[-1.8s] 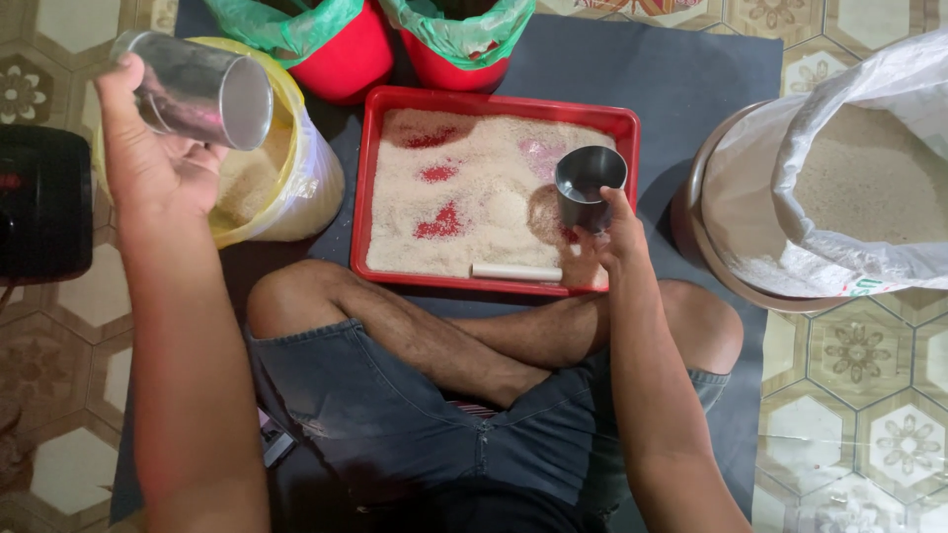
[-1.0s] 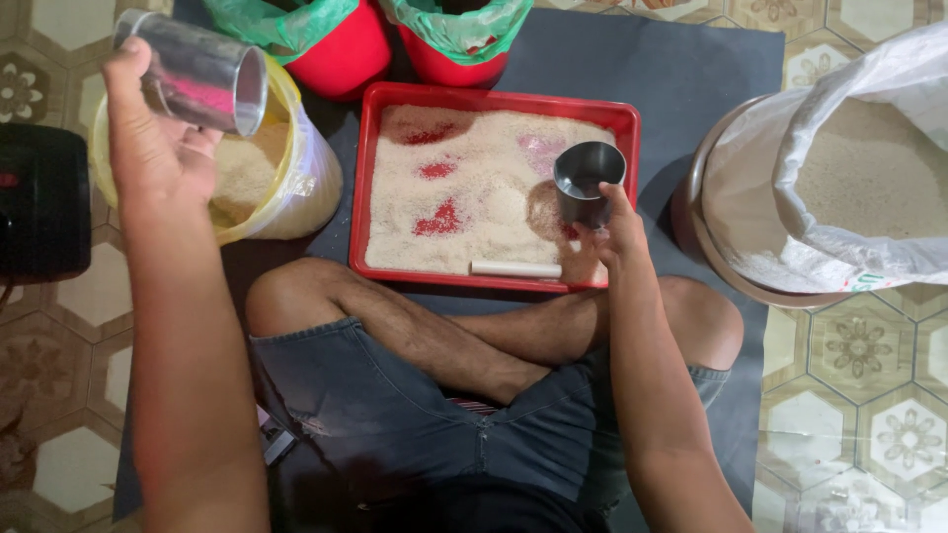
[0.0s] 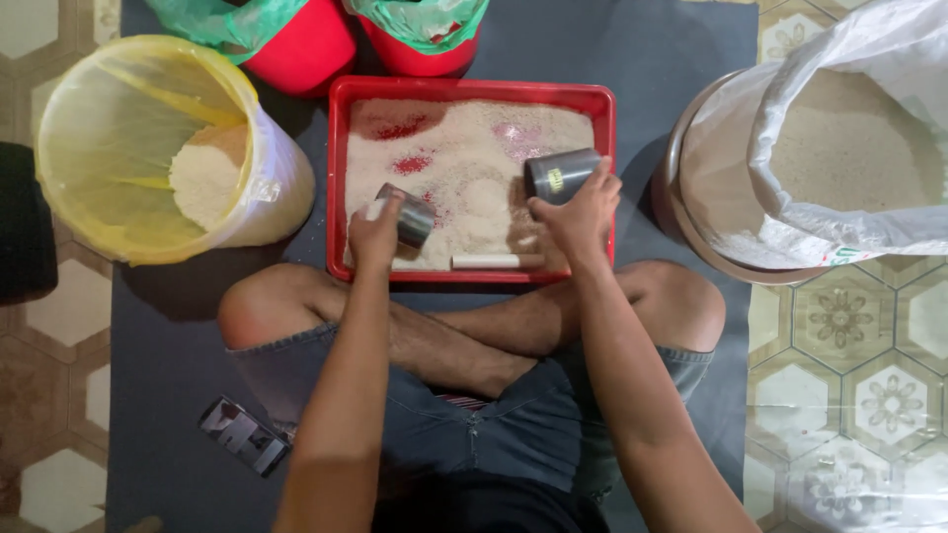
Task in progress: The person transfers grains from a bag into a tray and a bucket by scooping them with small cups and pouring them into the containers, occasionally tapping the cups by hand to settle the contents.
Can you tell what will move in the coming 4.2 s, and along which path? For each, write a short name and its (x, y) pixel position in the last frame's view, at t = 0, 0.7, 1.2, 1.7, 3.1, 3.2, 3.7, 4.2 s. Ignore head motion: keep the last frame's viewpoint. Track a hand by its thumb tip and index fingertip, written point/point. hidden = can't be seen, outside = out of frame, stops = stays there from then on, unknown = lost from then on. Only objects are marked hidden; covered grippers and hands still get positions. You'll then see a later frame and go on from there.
small shiny steel cup: (404, 216) (443, 212) (431, 199) (425, 197) (424, 197) (421, 198) (428, 209) (428, 189)
large dark metal cup with yellow label: (563, 176) (523, 160) (659, 133) outside outside (935, 77) (638, 95) (546, 108)
left hand: (402, 193)/(376, 205) (457, 224)/(411, 196) (425, 198)/(406, 196) (414, 196)/(402, 195) (415, 195)/(397, 194) (414, 196)/(395, 195) (418, 201)/(418, 208) (411, 194)/(417, 187)
right hand: (530, 208)/(604, 158) (504, 197)/(574, 143) (713, 152)/(670, 143) outside outside outside (616, 135)/(724, 63) (538, 164)/(596, 71)

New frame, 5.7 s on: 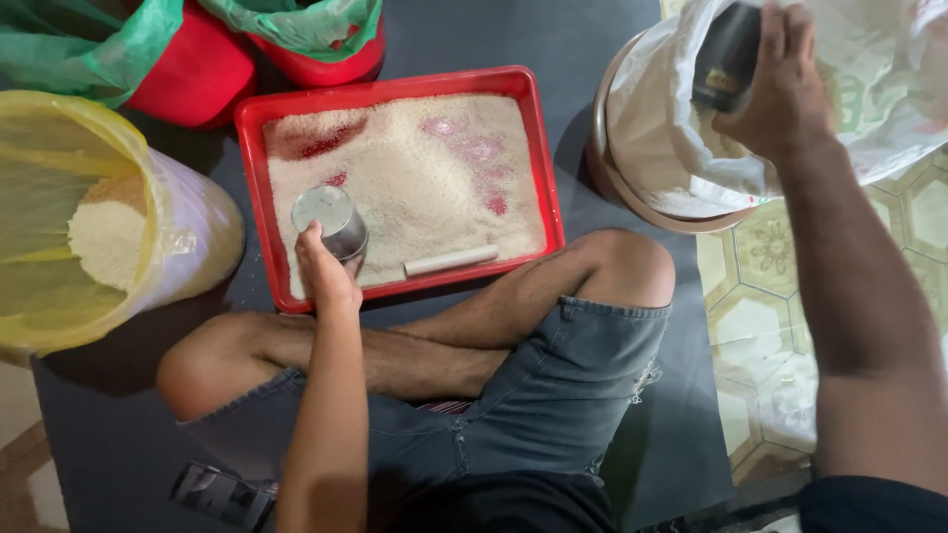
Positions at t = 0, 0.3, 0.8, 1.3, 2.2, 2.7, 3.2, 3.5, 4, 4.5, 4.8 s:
small shiny steel cup: (330, 224) (329, 225) (327, 226) (330, 227) (328, 227) (333, 228) (356, 223) stops
large dark metal cup with yellow label: (730, 58) (725, 92) (771, 87) (808, 29) (514, 92) (496, 89) (477, 95) (456, 97) (511, 75) (828, 64) (792, 68)
left hand: (310, 226)/(310, 220) (310, 227)/(306, 222) (306, 231)/(307, 225) (309, 230)/(312, 224) (310, 229)/(310, 225) (316, 231)/(313, 228) (391, 230)/(322, 202) (403, 234)/(335, 200) (397, 239)/(351, 197) (395, 239)/(341, 199) (392, 239)/(340, 197)
right hand: (724, 115)/(775, 1) (728, 143)/(760, 45) (825, 71)/(773, 75) (898, 28)/(804, 13) (498, 136)/(573, 60) (489, 147)/(546, 50) (474, 159)/(529, 57) (462, 163)/(507, 58) (501, 148)/(581, 43) (778, 116)/(916, 31) (753, 115)/(861, 39)

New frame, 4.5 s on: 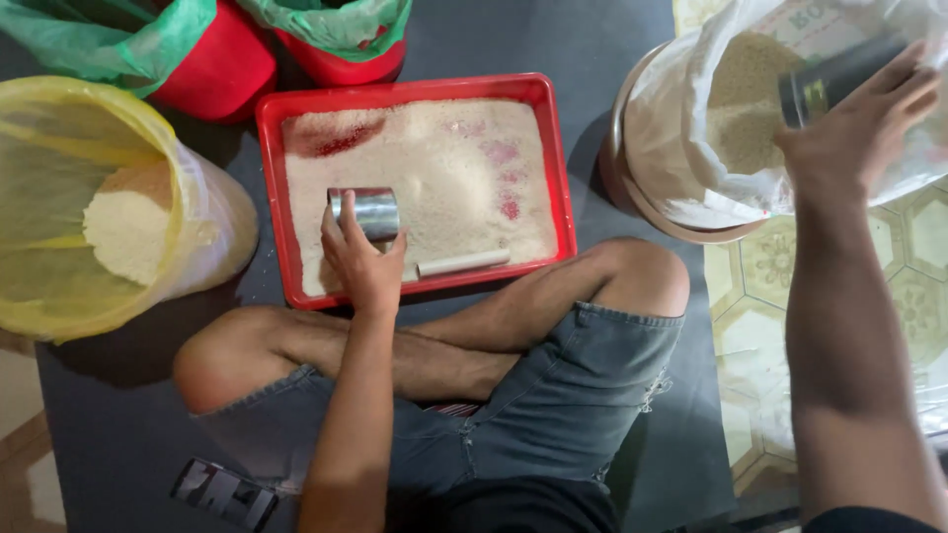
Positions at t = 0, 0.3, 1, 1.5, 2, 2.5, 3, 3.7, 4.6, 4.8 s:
small shiny steel cup: (364, 213) (364, 214) (357, 211) (349, 213) (337, 217) stops
large dark metal cup with yellow label: (841, 80) (805, 82) (756, 110) (844, 61) (627, 62) (521, 102) (536, 74) (481, 131) (832, 79) (819, 96)
left hand: (403, 235)/(352, 193) (400, 236)/(351, 191) (395, 233)/(343, 190) (389, 227)/(323, 193) (369, 223)/(301, 204) stops
right hand: (789, 129)/(930, 51) (764, 127)/(874, 56) (789, 105)/(782, 108) (913, 88)/(838, 72) (672, 100)/(643, 62) (508, 143)/(578, 57) (523, 124)/(582, 33) (493, 178)/(507, 80) (785, 125)/(900, 49) (775, 137)/(893, 68)

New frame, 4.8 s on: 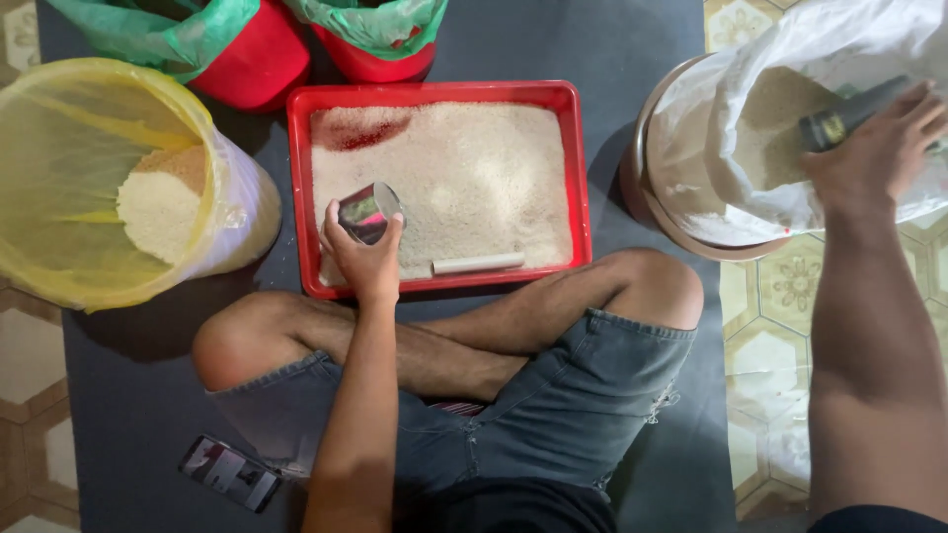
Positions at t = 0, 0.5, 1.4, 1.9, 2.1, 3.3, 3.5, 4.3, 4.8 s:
large dark metal cup with yellow label: (855, 114) (762, 136) (803, 110) (878, 72) (840, 60) (464, 70) (477, 80) (491, 87) (851, 70)
right hand: (807, 153)/(935, 89) (737, 173)/(799, 122) (844, 119)/(826, 118) (926, 111)/(873, 92) (885, 95)/(850, 51) (453, 135)/(525, 29) (472, 145)/(537, 36) (510, 153)/(530, 58) (806, 119)/(905, 49)

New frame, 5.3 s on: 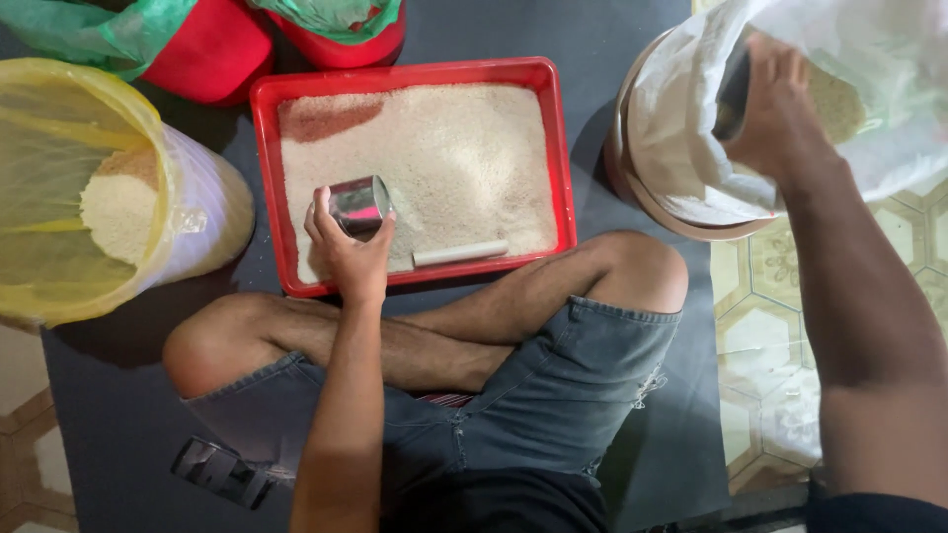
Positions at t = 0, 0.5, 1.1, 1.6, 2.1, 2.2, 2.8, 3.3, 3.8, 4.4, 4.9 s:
large dark metal cup with yellow label: (738, 92) (732, 115) (841, 61) (763, 34) (573, 88) (566, 88) (544, 74) (534, 61) (523, 55) (715, 23) (859, 109)
right hand: (723, 138)/(759, 35) (741, 123)/(749, 109) (888, 91)/(842, 76) (809, 64)/(770, 17) (565, 124)/(644, 52) (554, 127)/(647, 49) (527, 138)/(616, 30) (517, 127)/(609, 12) (514, 121)/(590, 2) (649, 82)/outside (806, 150)/(933, 78)

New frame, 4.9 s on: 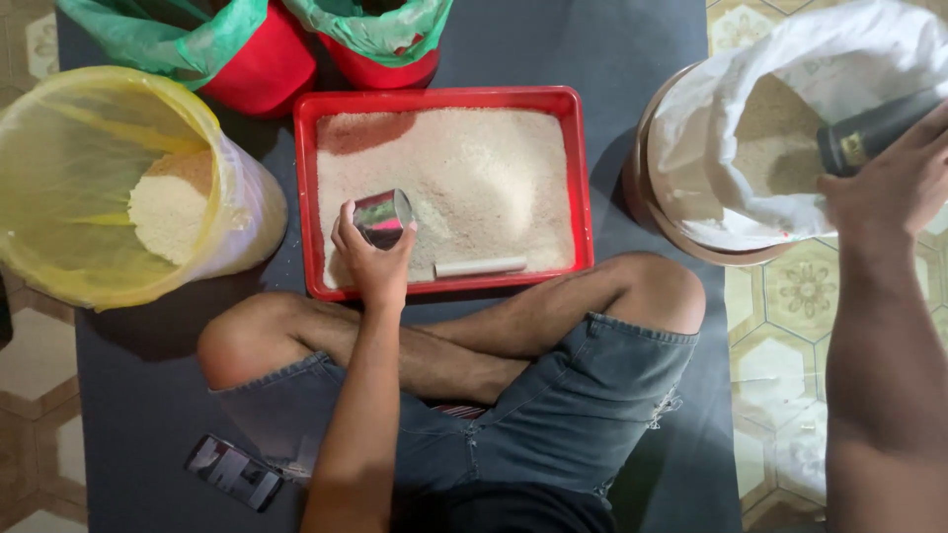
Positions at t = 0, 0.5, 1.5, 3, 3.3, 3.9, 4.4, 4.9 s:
large dark metal cup with yellow label: (881, 133) (800, 131) (791, 140) (582, 130) (585, 121) (587, 94) (541, 81) (544, 72)
right hand: (827, 172)/outside (749, 166)/(860, 115) (837, 153)/(790, 160) (571, 162)/(652, 79) (569, 160)/(656, 68) (573, 152)/(655, 45) (537, 145)/(590, 36) (537, 127)/(602, 38)

